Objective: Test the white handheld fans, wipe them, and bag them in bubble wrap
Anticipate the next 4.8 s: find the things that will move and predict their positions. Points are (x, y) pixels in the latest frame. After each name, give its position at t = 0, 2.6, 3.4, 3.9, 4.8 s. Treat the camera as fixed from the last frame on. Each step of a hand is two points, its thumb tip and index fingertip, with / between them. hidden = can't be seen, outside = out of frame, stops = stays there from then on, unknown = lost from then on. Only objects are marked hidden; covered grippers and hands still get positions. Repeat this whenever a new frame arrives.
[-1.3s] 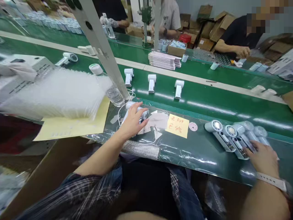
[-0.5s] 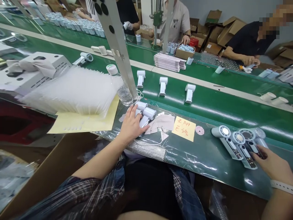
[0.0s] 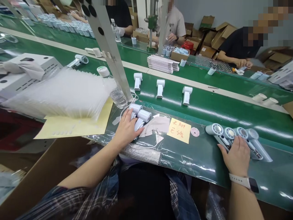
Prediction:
white handheld fan: (160, 87) (139, 118) (137, 111) (138, 116) (135, 116)
white handheld fan: (187, 95) (147, 110) (148, 106) (149, 109) (146, 107)
white charging cable: (144, 147) hidden (122, 123) (113, 130) (139, 157)
left hand: (141, 126)/(136, 120) (122, 116)/(150, 113) (119, 111)/(145, 115) (121, 119)/(146, 122) (121, 119)/(147, 119)

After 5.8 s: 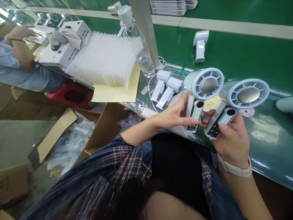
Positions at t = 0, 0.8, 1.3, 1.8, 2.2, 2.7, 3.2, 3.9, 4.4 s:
white handheld fan: (200, 97) (198, 101) (197, 99) (192, 96) (200, 99) (200, 103) (197, 103) (208, 103) (213, 109)
white handheld fan: (236, 105) (227, 112) (226, 111) (225, 109) (223, 111) (227, 115) (232, 116) (240, 116) (239, 120)
left hand: (201, 121)/(198, 104) (201, 114)/(197, 104) (199, 114)/(196, 104) (199, 105)/(190, 98) (192, 99)/(190, 100) (196, 107)/(205, 114) (191, 106)/(202, 110) (203, 123)/(207, 107) (206, 128)/(206, 116)
right hand: (217, 121)/(221, 110) (215, 120)/(213, 112) (218, 120)/(215, 113) (225, 115)/(217, 112) (227, 115)/(213, 113) (226, 119)/(211, 116) (237, 125)/(222, 115) (250, 119)/(237, 110) (231, 124)/(237, 115)

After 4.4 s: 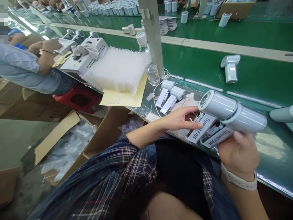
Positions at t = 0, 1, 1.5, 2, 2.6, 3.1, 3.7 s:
white handheld fan: (231, 67) (231, 67) (231, 67) (231, 67) (266, 66) (240, 72) (214, 102)
white handheld fan: (212, 114) (127, 104) (135, 57) (247, 110) (275, 115) stops
white handheld fan: (236, 125) hidden hidden outside (286, 160) (253, 149) (172, 95)
left hand: (206, 131)/(206, 121) (184, 116)/(175, 99) (177, 75)/(162, 58) (255, 115)/(251, 113) (257, 83)/(255, 74) (242, 81)/(241, 77) (177, 119)/(184, 104)

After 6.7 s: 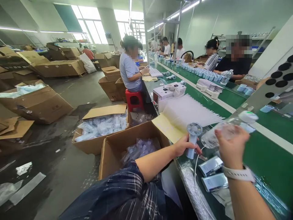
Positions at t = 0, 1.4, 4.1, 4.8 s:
white handheld fan: (193, 138) outside outside outside
light grey wiping cloth: (225, 199) outside hidden outside
clear plastic water bottle: (225, 131) (217, 127) stops
left hand: (198, 148)/(196, 140) outside outside outside
right hand: (213, 128)/(234, 125) outside unknown

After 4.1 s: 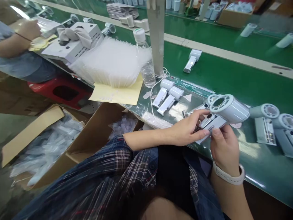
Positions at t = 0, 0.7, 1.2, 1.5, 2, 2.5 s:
white handheld fan: (207, 105) (210, 94) (158, 91) (163, 89) (154, 88) (152, 90)
white handheld fan: (222, 115) (255, 114) (251, 116) stops
white handheld fan: (193, 60) (193, 60) (196, 60) (180, 70) (158, 82) (152, 84)
white charging cable: (152, 105) (152, 105) (152, 105) (152, 105) (167, 130) (160, 133)
left hand: (215, 134)/(210, 113) (201, 108)/(199, 101) (167, 109)/(165, 98) (157, 84)/(174, 89) (147, 81)/(164, 92) (141, 80)/(165, 99)

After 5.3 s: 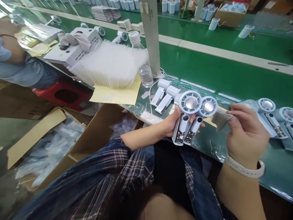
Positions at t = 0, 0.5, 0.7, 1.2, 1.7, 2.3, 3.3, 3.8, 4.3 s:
white handheld fan: (186, 114) (176, 115) (163, 108) (177, 93) (198, 110) (191, 109) (187, 106) (189, 107) hidden
white handheld fan: (202, 116) (190, 119) (177, 108) (223, 114) (229, 122) (217, 121) (213, 121) stops
light grey wiping cloth: (222, 119) (200, 112) (202, 94) (205, 107) (205, 107) (205, 107) (205, 107) (205, 107) hidden
left hand: (174, 108)/(190, 125) (164, 110)/(180, 126) (150, 103)/(169, 119) (177, 99)/(184, 100) (201, 134)/(196, 118) (195, 125)/(189, 116) (189, 122)/(188, 111) (192, 128)/(186, 113) unknown
right hand: (226, 115)/(224, 114) (193, 100)/(189, 100) (196, 88)/(205, 78) (207, 130)/(214, 119) (212, 135)/(212, 127) (205, 131)/(204, 125) (202, 128)/(202, 123) (204, 129)/(204, 121) (207, 128)/(204, 122)

